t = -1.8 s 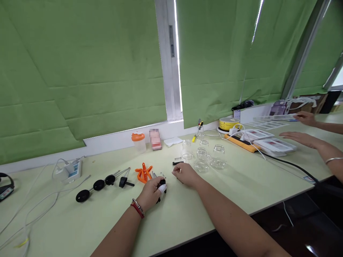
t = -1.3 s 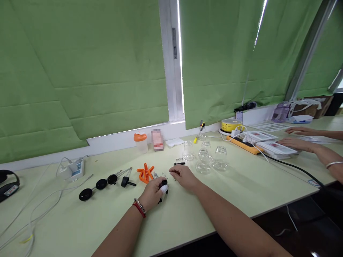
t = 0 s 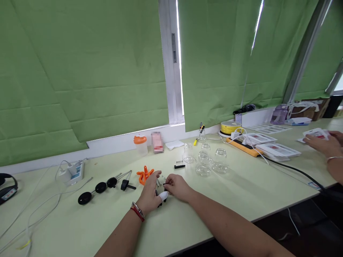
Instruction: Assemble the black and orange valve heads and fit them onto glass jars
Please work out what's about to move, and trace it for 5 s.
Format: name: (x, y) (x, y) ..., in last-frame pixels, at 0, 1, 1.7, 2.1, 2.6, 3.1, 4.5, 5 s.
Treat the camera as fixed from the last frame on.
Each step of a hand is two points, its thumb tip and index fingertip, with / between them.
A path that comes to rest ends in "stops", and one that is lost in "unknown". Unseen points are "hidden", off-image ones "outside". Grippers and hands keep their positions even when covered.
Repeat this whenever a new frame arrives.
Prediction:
black plastic tube: (180, 166) (176, 171) (168, 190) (165, 194) stops
small metal screws: (179, 161) (179, 161) hidden hidden (174, 173) (170, 180) hidden (176, 180)
left hand: (165, 193)/(162, 173) (165, 204)/(167, 190) (167, 189)/(168, 192) (164, 188)/(165, 191) (164, 191)/(167, 190) (166, 191)/(167, 191) (168, 192)/(168, 191) (169, 192)/(168, 192)
right hand: (165, 186)/(166, 184) (181, 174)/(178, 173) (177, 172)/(172, 169) (182, 166)/(177, 166) (178, 174)/(173, 174) (176, 183)/(170, 182) (177, 182)/(177, 177) (179, 185)/(178, 183)

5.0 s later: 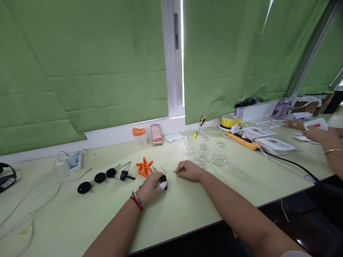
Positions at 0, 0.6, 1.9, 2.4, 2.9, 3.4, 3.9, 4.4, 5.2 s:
small metal screws: (175, 171) (173, 173) (167, 173) (170, 171) hidden hidden hidden hidden hidden
left hand: (167, 183)/(167, 183) (166, 183)/(166, 183) (166, 184)/(167, 184) (166, 184)/(166, 183) (165, 184)/(167, 183) (165, 183)/(168, 181) (158, 178)/(157, 178) (149, 179)/(145, 185) (144, 170)/(144, 177)
right hand: (178, 176)/(177, 174) (178, 180)/(176, 180) (167, 174)/(167, 176) (174, 171)/(168, 166) (167, 175)/(163, 170) (167, 179)/(164, 178) (165, 180)/(165, 178) (164, 179)/(163, 179) (143, 207)/(141, 183)

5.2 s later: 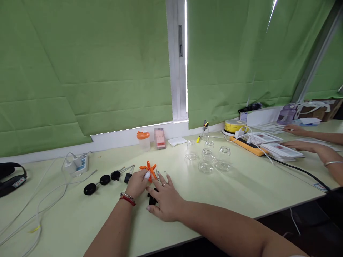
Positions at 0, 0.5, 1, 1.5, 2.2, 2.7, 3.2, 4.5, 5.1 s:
black valve head with metal rod: (128, 178) (128, 178) (130, 177) (129, 171) (130, 173) (129, 172) (129, 169) (150, 176) (158, 178)
orange lever handle: hidden hidden hidden hidden (146, 173) (144, 177) (144, 184) (181, 169) (179, 172)
bunch of black plastic tubes: (152, 201) (166, 208) (180, 172) (179, 170) (183, 167) stops
left hand: (149, 173)/(148, 180) (144, 170)/(143, 178) (125, 169)/(129, 168) (131, 170)/(131, 166) (132, 175)/(130, 169) (131, 173)/(130, 170) (131, 169)/(127, 163) (148, 182)/(154, 173) (157, 184)/(162, 175)
right hand: (148, 210)/(146, 186) (164, 220)/(156, 203) (178, 175)/(174, 169) (177, 172)/(173, 163) (148, 189)/(147, 181) (149, 189)/(148, 185) (154, 190)/(151, 191) (185, 175)/(183, 174) (184, 176)/(181, 175)

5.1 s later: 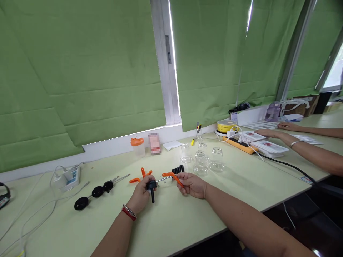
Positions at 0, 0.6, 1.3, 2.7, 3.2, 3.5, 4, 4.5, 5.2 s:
black valve head with metal rod: (152, 185) (157, 184) (163, 191) (161, 189) (161, 189) (158, 191) (141, 178) (145, 187) (155, 190)
orange lever handle: (173, 177) (171, 180) (167, 184) (164, 183) (164, 183) (163, 185) (148, 173) (152, 181) (159, 184)
left hand: (151, 191)/(156, 182) (156, 190)/(161, 177) (162, 201)/(168, 181) (165, 194)/(169, 183) (162, 191)/(165, 183) (158, 178)/(164, 182) (140, 172)/(143, 170) (144, 181)/(146, 180) (153, 182)/(158, 183)
right hand: (178, 181)/(176, 179) (177, 184)/(170, 183) (174, 188)/(170, 192) (173, 188)/(169, 194) (171, 189)/(168, 195) (170, 192)/(167, 197) (171, 199)/(166, 195) (170, 200)/(167, 195) (164, 187)/(162, 190)

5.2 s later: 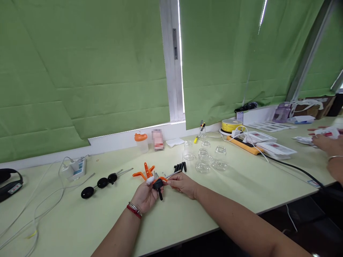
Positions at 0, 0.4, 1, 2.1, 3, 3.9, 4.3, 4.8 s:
black valve head with metal rod: (158, 184) (158, 188) (158, 187) (161, 187) (142, 179) (144, 180) stops
orange lever handle: (162, 179) (159, 181) (161, 179) (162, 180) (149, 173) stops
metal pin bolt: hidden hidden hidden hidden (158, 178) (158, 179) (161, 184) (162, 186)
left hand: (156, 177)/(160, 178) (157, 174)/(160, 179) (156, 173)/(160, 178) (156, 174)/(167, 182) (140, 171)/(143, 176) (142, 172)/(145, 176) (142, 172)/(144, 178) (144, 172)/(147, 176)
right hand: (167, 182)/(164, 185) (166, 184)/(163, 186) (168, 184)/(164, 178) (169, 183)/(164, 179) (170, 183)/(169, 182) (164, 187)/(162, 188) (165, 195)/(165, 198) (163, 201)/(161, 204)

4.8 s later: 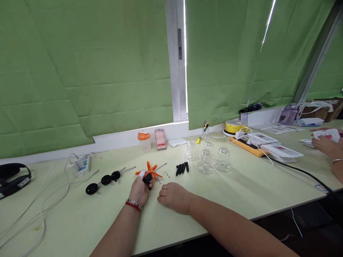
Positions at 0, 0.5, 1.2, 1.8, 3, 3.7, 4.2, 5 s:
black valve head with metal rod: (148, 178) (160, 182) (165, 184) (165, 185) (164, 185) (164, 186) stops
orange lever handle: (153, 173) (164, 177) (165, 179) (165, 179) (166, 179) (163, 181) (163, 181) hidden
metal pin bolt: (164, 184) (165, 186) (164, 173) (164, 175) (162, 175) (162, 176) hidden hidden
left hand: (147, 170)/(150, 175) (160, 172)/(162, 180) (163, 173)/(168, 183) (164, 173)/(170, 181) (164, 174)/(168, 179) (164, 174)/(168, 180) (163, 174)/(168, 180) (160, 174)/(165, 177)
right hand: (165, 199)/(163, 202) (159, 196)/(153, 195) (167, 171)/(165, 164) (166, 172)/(165, 166) (165, 176)/(161, 170) (166, 177)/(161, 176) (165, 177)/(161, 178) (158, 192)/(157, 184)

